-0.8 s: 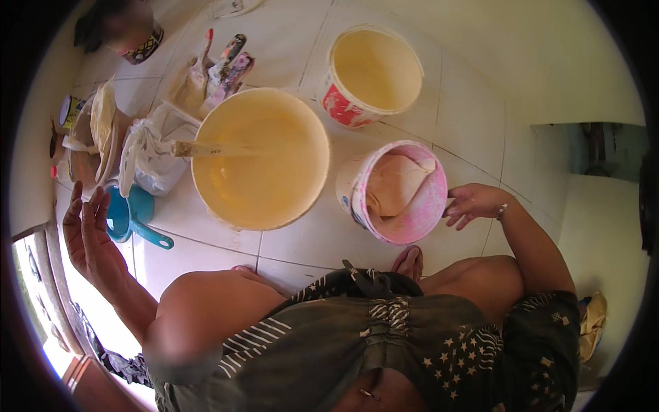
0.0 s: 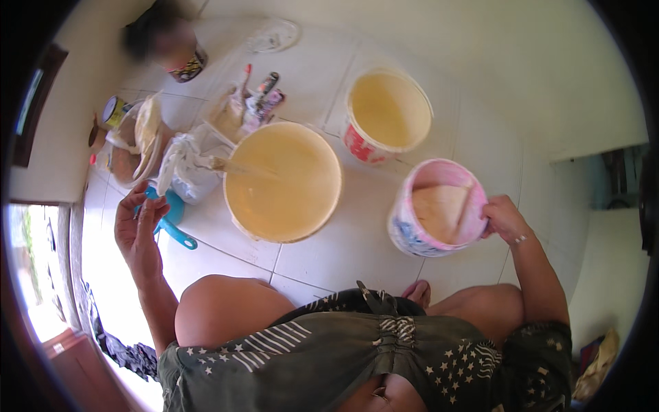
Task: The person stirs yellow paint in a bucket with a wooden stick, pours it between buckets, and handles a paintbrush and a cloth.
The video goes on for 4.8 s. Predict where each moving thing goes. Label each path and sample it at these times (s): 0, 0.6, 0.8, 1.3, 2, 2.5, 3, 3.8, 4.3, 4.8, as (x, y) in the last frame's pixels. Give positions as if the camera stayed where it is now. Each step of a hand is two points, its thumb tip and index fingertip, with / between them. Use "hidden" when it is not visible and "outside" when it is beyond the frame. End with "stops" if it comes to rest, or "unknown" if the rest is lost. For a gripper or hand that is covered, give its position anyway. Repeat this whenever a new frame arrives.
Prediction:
pink paint bucket with a cloth inside: (438, 208) (431, 9) (359, 10) (316, 81) stops
left hand: (147, 199)/(146, 194) (157, 218)/(155, 215) (161, 225)/(158, 222) (169, 224)/(167, 223) (254, 253)/(254, 252) (285, 265)/(258, 229) (291, 277)/(263, 237) (287, 276)/(264, 239) (269, 279)/(266, 280) (173, 325)/(203, 316)
right hand: (482, 212)/(480, 215) (484, 23)/(483, 28) (412, 10)/(412, 13) (363, 68)/(373, 68) (436, 200)/(449, 166) (405, 225)/(419, 171) (401, 229)/(415, 177) (400, 227)/(409, 175) (411, 225)/(418, 195) (465, 332)/(468, 317)

